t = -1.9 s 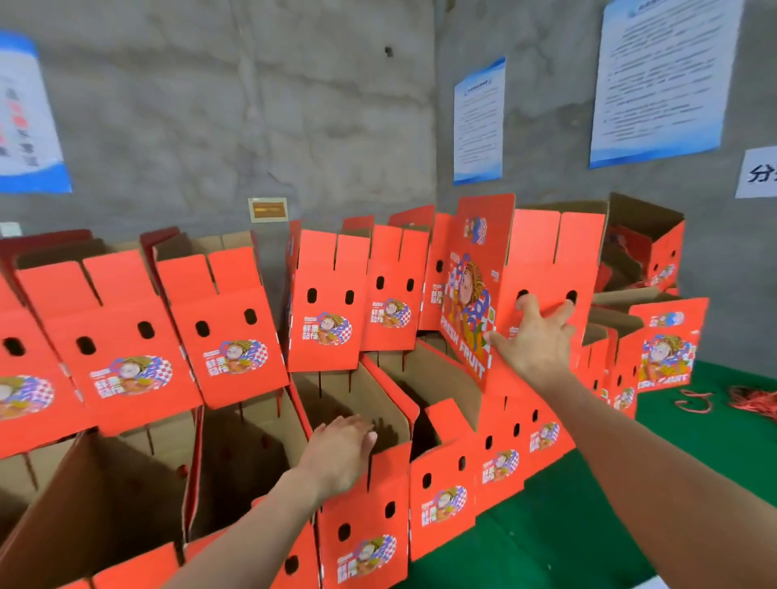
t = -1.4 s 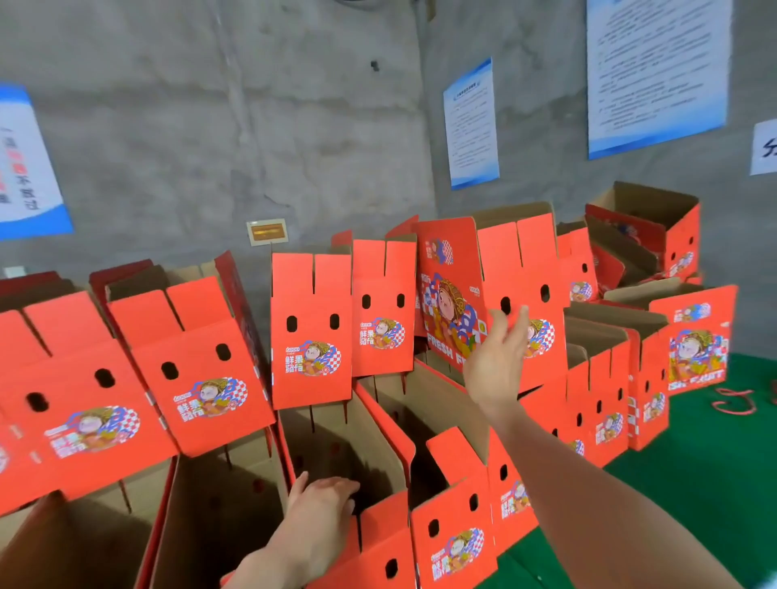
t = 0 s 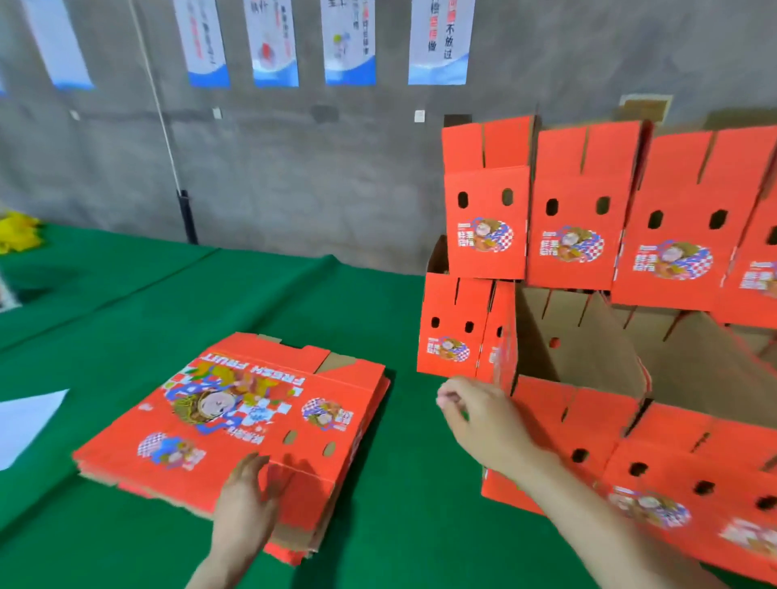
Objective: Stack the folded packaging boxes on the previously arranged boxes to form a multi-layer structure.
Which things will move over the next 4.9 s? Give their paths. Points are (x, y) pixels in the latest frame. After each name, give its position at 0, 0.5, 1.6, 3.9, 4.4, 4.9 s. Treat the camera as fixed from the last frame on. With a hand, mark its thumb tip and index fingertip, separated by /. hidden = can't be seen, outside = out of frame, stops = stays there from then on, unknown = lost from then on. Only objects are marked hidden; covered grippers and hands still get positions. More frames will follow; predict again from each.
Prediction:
orange fresh fruit cardboard box: (237, 425) (290, 475) (471, 427) outside outside outside
left hand: (276, 480)/(266, 460) (308, 505)/(314, 479) (295, 360)/(308, 348) unknown
right hand: (440, 399)/(439, 400) (389, 459)/(389, 457) (658, 439)/(693, 420) outside outside outside

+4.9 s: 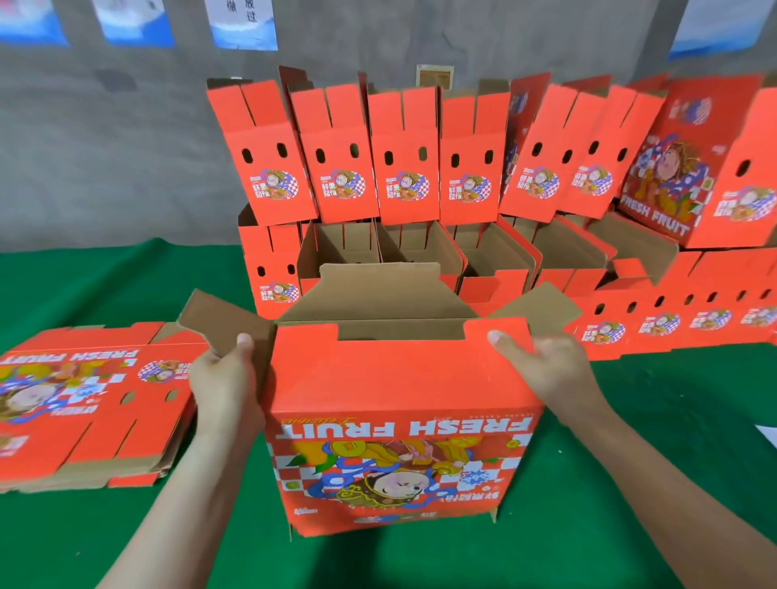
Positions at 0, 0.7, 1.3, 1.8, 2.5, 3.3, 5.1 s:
orange fresh fruit cardboard box: (398, 413) (397, 411) (399, 407) (393, 406) (397, 415) (399, 418) (432, 235)
left hand: (246, 329)/(251, 341) (306, 381)/(297, 287) (352, 359)/(343, 335) (334, 328)/(340, 281) (350, 352)/(346, 316) (352, 340)/(342, 311) (247, 296)/(249, 292)
right hand: (491, 331)/(520, 374) (491, 361)/(488, 304) (479, 354)/(417, 296) (476, 349)/(463, 288) (482, 333)/(484, 336) (457, 339)/(463, 306) (603, 345)/(627, 161)

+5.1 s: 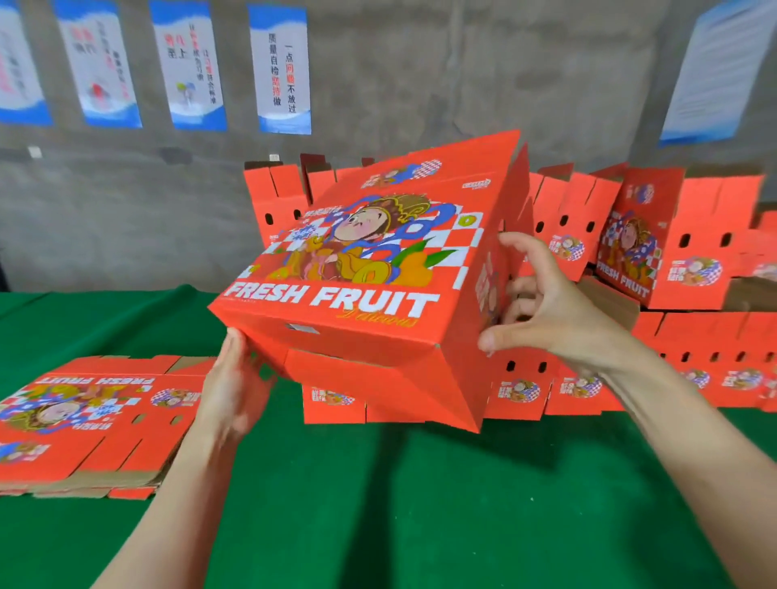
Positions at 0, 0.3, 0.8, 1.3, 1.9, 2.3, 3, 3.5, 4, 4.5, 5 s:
orange fresh fruit cardboard box: (382, 279) (424, 252) (502, 212) (603, 238) (629, 241) (625, 235) (632, 230) hidden hidden hidden hidden
orange fresh fruit cardboard box: (91, 415) (91, 415) (91, 415) (91, 415) (91, 415) (91, 415) (91, 415) (91, 415) (79, 409) (118, 425) (152, 346)
left hand: (248, 322)/(252, 322) (356, 335)/(376, 336) (454, 299)/(454, 286) (504, 304)/(503, 292) (517, 313)/(519, 310) (517, 313)/(520, 312) (446, 306)/(449, 285) (200, 418)/(202, 401) (125, 426)/(116, 410) (161, 420)/(148, 405) (91, 342)/(64, 344)
right hand: (476, 353)/(494, 233) (445, 342)/(447, 285) (480, 286)/(522, 251) (570, 270)/(597, 242) (608, 270)/(629, 246) (615, 282)/(608, 236) (591, 264)/(612, 243) (304, 310)/(299, 304) (220, 388)/(220, 384) (245, 398)/(253, 407) (251, 310)/(247, 311)

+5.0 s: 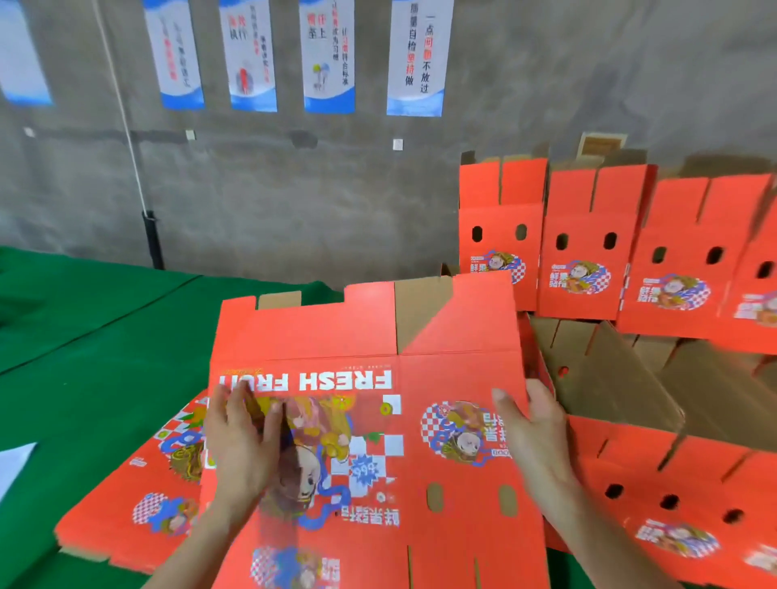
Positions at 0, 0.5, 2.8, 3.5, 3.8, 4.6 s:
orange fresh fruit cardboard box: (370, 443) (570, 516) outside outside outside outside
left hand: (276, 400)/(243, 393) (398, 436)/(399, 421) (531, 499)/(533, 493) (622, 569)/(629, 558) outside outside
right hand: (494, 391)/(496, 397) outside unknown

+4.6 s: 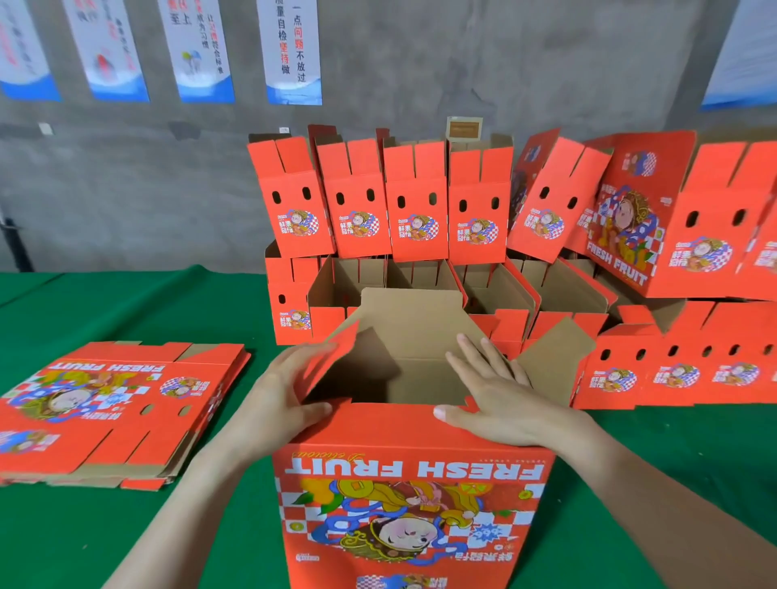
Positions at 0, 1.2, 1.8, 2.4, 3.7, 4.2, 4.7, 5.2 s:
orange fresh fruit cardboard box: (410, 455) (406, 448) (409, 471) (409, 472) (393, 409) (398, 331) (446, 254) (520, 218)
left hand: (329, 410)/(339, 346) (336, 386)/(355, 327) (371, 399)/(345, 373) (375, 409)/(353, 357) (274, 392)/(291, 407) (251, 379)/(265, 366) (387, 339)/(396, 329) (463, 297)/(464, 292)
right hand: (434, 410)/(444, 349) (480, 403)/(469, 410) (478, 375)/(477, 367) (451, 401)/(458, 352) (515, 387)/(488, 421) (491, 412)/(502, 308) (444, 347)/(471, 280) (504, 287)/(536, 248)

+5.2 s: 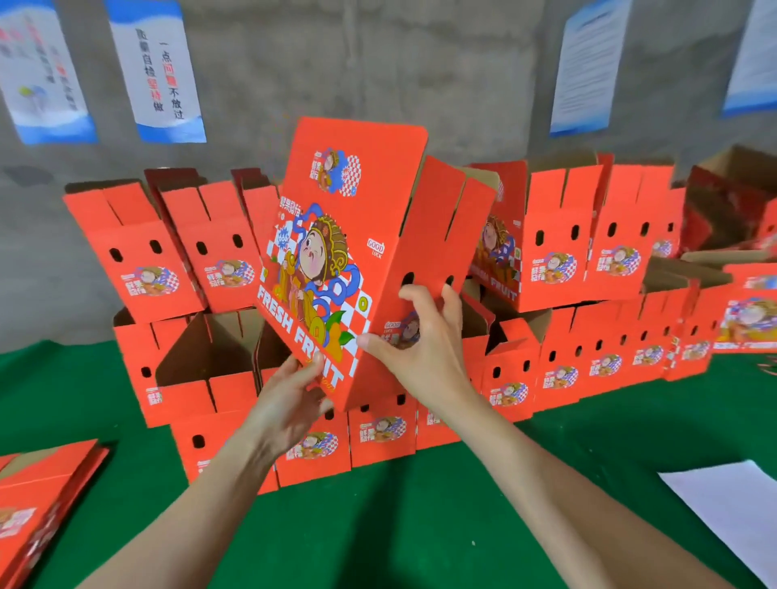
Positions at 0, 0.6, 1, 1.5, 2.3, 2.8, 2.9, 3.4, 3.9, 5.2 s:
orange fresh fruit cardboard box: (370, 261) (487, 253) (506, 240) (511, 242) hidden hidden hidden hidden hidden (399, 250)
orange fresh fruit cardboard box: (34, 508) (34, 508) (34, 508) (34, 508) (34, 508) outside outside outside outside outside
left hand: (326, 353)/(333, 343) (459, 309)/(457, 279) (431, 325)/(429, 303) (426, 320)/(426, 311) (70, 475)/(88, 469) outside outside outside outside (27, 503)/(32, 470)
right hand: (357, 340)/(387, 293) (466, 289)/(483, 264) (463, 290)/(441, 265) (475, 302)/(476, 296) (174, 345)/(166, 336) (27, 520)/(28, 508) (37, 523)/(42, 510) (80, 506)/(91, 516) (55, 407)/(49, 403) (252, 415)/(258, 407)

